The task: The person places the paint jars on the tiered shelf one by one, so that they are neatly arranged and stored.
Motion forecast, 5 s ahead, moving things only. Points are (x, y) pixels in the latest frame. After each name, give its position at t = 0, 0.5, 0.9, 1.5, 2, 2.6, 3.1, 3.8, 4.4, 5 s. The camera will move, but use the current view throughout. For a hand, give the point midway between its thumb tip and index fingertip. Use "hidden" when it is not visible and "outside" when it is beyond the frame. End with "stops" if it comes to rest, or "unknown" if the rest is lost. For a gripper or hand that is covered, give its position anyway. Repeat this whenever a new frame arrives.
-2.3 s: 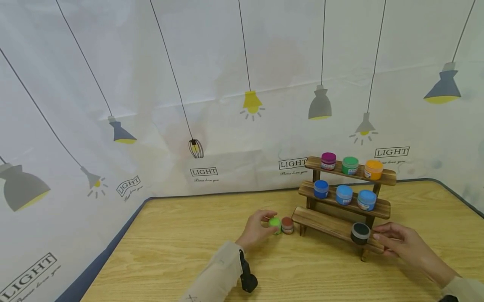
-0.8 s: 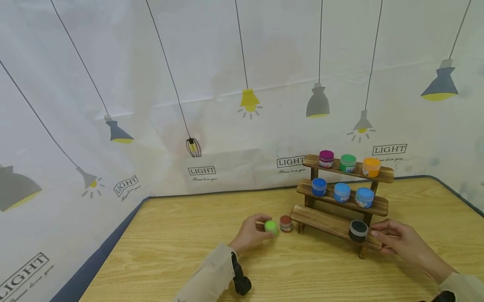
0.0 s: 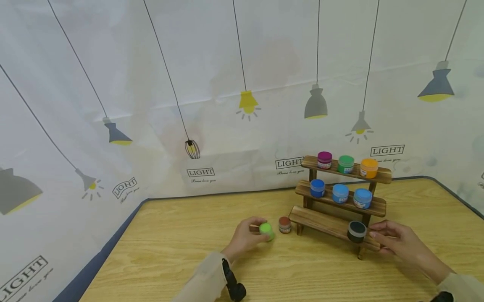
lime green paint jar: (266, 231) (269, 228) (288, 236) (318, 234) (329, 224) (332, 223) stops
left hand: (268, 224) (271, 223) (289, 230) (318, 228) (329, 219) (331, 218) (332, 218) (330, 217) (306, 215) (286, 216)

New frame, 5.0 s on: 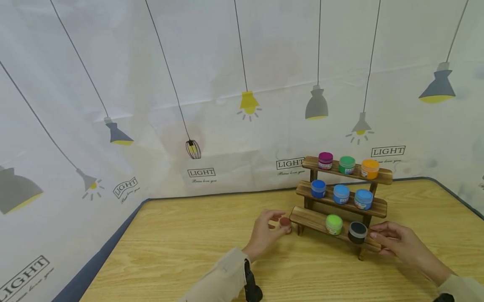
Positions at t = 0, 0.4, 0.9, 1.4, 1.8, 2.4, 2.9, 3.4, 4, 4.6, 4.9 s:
reddish-brown paint jar: (285, 224) (285, 224) (285, 224) (285, 225) (283, 227) (283, 228) (282, 229) (279, 229) (287, 230) (296, 220) (303, 217)
left hand: (286, 216) (284, 217) (286, 218) (287, 220) (286, 222) (286, 223) (287, 224) (283, 224) (291, 225) (301, 215) (306, 212)

